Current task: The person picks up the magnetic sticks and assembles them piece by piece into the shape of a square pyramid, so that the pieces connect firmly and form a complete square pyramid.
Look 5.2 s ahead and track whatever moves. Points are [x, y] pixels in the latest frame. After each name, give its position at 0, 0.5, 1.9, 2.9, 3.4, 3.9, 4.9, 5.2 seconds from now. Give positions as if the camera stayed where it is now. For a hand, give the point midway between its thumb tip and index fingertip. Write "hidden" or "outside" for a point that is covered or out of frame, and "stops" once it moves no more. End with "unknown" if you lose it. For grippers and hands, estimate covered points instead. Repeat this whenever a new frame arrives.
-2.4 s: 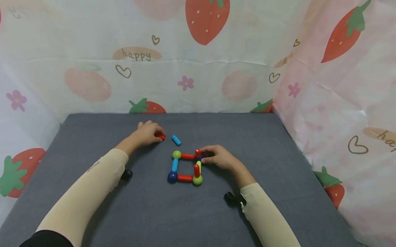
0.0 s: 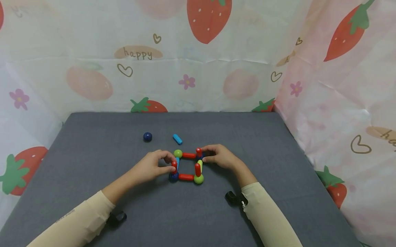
red magnetic stick: [174, 167] [177, 169] [179, 170] [184, 171] [192, 174] [200, 176] stops
left hand: [175, 163] [178, 166] [177, 175] [182, 175] [178, 165] [175, 143] [179, 139] [180, 140]
right hand: [198, 153] [198, 153] [196, 149] [200, 164] [204, 162] [205, 160] stops

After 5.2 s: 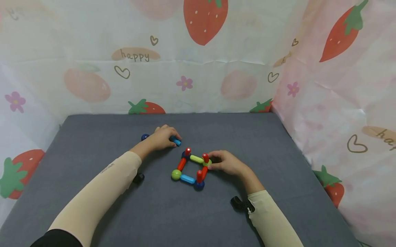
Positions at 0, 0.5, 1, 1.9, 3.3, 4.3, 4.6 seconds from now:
light blue magnetic stick: [176, 141] [176, 142] [172, 138] [173, 146] [180, 167] stops
left hand: [178, 142] [178, 142] [174, 139] [174, 146] [181, 165] stops
right hand: [203, 160] [203, 160] [202, 160] [203, 160] [203, 160] [198, 157] [196, 156]

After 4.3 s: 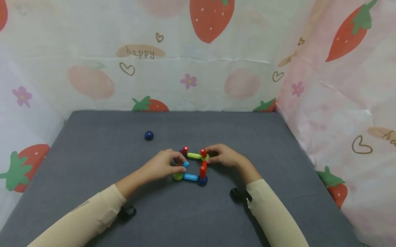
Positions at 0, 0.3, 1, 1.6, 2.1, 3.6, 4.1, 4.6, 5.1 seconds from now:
red magnetic stick: [203, 172] [203, 172] [201, 170] [201, 170] [201, 170] [201, 170] [200, 170] [197, 167] [197, 167]
left hand: [185, 164] [185, 164] [177, 153] [183, 149] [186, 151] stops
right hand: [201, 155] [199, 154] [198, 154] [197, 153] [197, 151] [200, 157] [196, 166] [193, 162] [194, 163]

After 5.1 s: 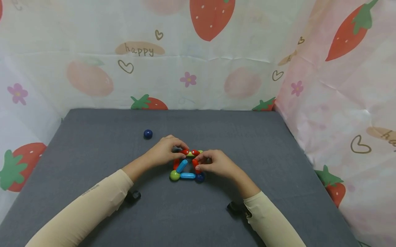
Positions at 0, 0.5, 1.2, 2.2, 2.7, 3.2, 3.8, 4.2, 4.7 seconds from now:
dark blue magnetic ball: [148, 134] [148, 134] [148, 134] [148, 134] [148, 134] [148, 134] [159, 132] [169, 134] [180, 141]
left hand: [186, 151] [182, 152] [184, 161] [150, 131] [150, 131] [151, 132] [160, 131] [170, 135] [180, 141]

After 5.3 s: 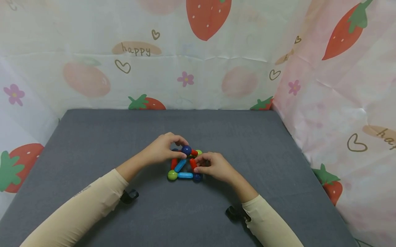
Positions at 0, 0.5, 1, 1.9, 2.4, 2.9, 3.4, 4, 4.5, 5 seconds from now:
red magnetic stick: [194, 165] [194, 165] [191, 165] [191, 165] [191, 165] [191, 165] [191, 165] [190, 162] [188, 155] [186, 147]
light blue magnetic stick: [180, 165] [180, 165] [180, 165] [180, 165] [180, 165] [180, 165] [178, 165] [178, 161] [177, 154] [176, 148]
dark blue magnetic ball: [186, 150] [187, 154] [186, 155] [185, 155] [185, 156] [185, 155] [185, 154] [184, 152] [184, 145] [181, 139]
square frame of magnetic sticks and balls: [186, 165] [186, 165] [186, 165] [186, 165] [186, 165] [186, 165] [186, 165] [184, 162] [182, 155] [181, 149]
left hand: [186, 150] [187, 153] [185, 154] [185, 153] [185, 153] [185, 153] [178, 159] [178, 161] [178, 154] [176, 148]
right hand: [192, 164] [192, 164] [189, 164] [190, 148] [188, 150] [188, 152] [188, 151] [190, 152] [187, 152] [185, 146]

